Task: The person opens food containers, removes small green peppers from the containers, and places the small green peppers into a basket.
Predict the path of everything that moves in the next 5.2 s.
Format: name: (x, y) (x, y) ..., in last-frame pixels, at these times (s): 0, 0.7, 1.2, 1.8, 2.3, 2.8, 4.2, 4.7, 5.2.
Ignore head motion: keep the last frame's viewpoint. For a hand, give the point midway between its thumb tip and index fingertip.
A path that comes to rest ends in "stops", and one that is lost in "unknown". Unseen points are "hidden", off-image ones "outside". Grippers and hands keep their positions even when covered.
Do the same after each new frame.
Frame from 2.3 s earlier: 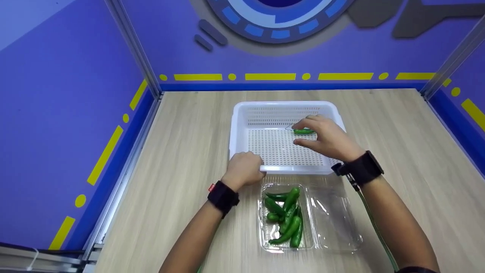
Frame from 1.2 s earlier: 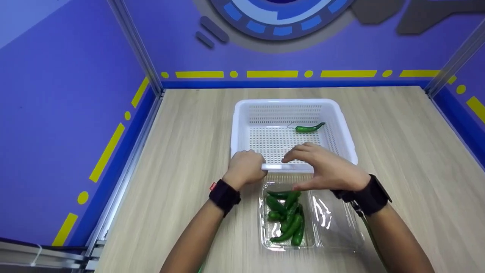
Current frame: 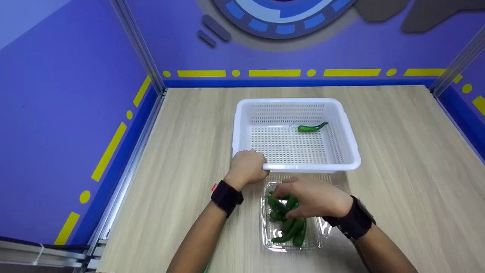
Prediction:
small green pepper: (277, 206) (277, 206) (277, 206) (274, 202) (275, 202) (278, 202) (283, 192) (285, 172) (292, 155)
right hand: (284, 211) (287, 210) (286, 213) (288, 216) (291, 212) (293, 205) (299, 193) (301, 178) (307, 166)

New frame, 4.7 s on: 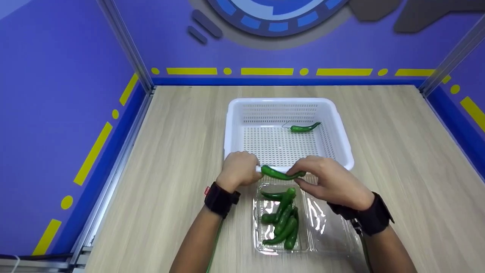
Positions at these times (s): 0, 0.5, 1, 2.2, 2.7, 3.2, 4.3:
small green pepper: (279, 175) (286, 157) (291, 151) (302, 138) (305, 139) (302, 139) (296, 138)
right hand: (295, 182) (301, 169) (305, 161) (315, 149) (319, 149) (315, 146) (312, 139)

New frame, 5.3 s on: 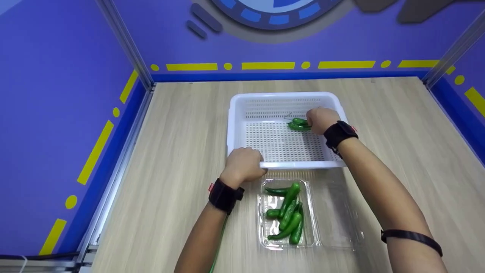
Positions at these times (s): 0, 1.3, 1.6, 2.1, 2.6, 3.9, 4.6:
right hand: (317, 128) (316, 129) (315, 128) (318, 123) (314, 123) (316, 128) (311, 149)

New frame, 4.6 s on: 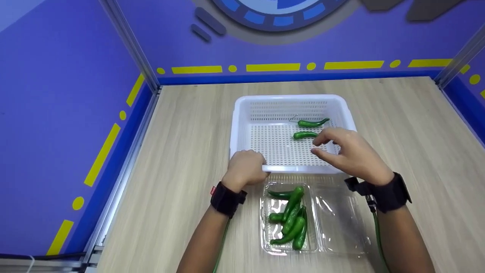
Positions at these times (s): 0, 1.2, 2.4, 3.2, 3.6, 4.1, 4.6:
right hand: (316, 152) (294, 197) (282, 218) (290, 212) (289, 212) stops

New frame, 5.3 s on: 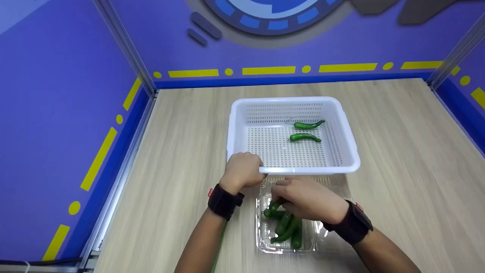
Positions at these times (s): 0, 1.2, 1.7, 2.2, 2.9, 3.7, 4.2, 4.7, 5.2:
small green pepper: hidden (291, 184) (296, 168) (305, 150) (308, 141) (316, 137) (316, 140) (312, 138) (303, 137)
right hand: (284, 206) (294, 184) (303, 170) (312, 154) (319, 146) (327, 141) (327, 141) (325, 139) (316, 138)

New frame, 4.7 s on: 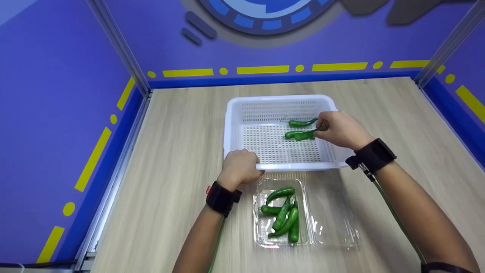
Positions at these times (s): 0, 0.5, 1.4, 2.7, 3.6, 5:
small green pepper: (307, 135) (298, 135) stops
right hand: (319, 135) (310, 135) (313, 141) (308, 137) (304, 125) (302, 147)

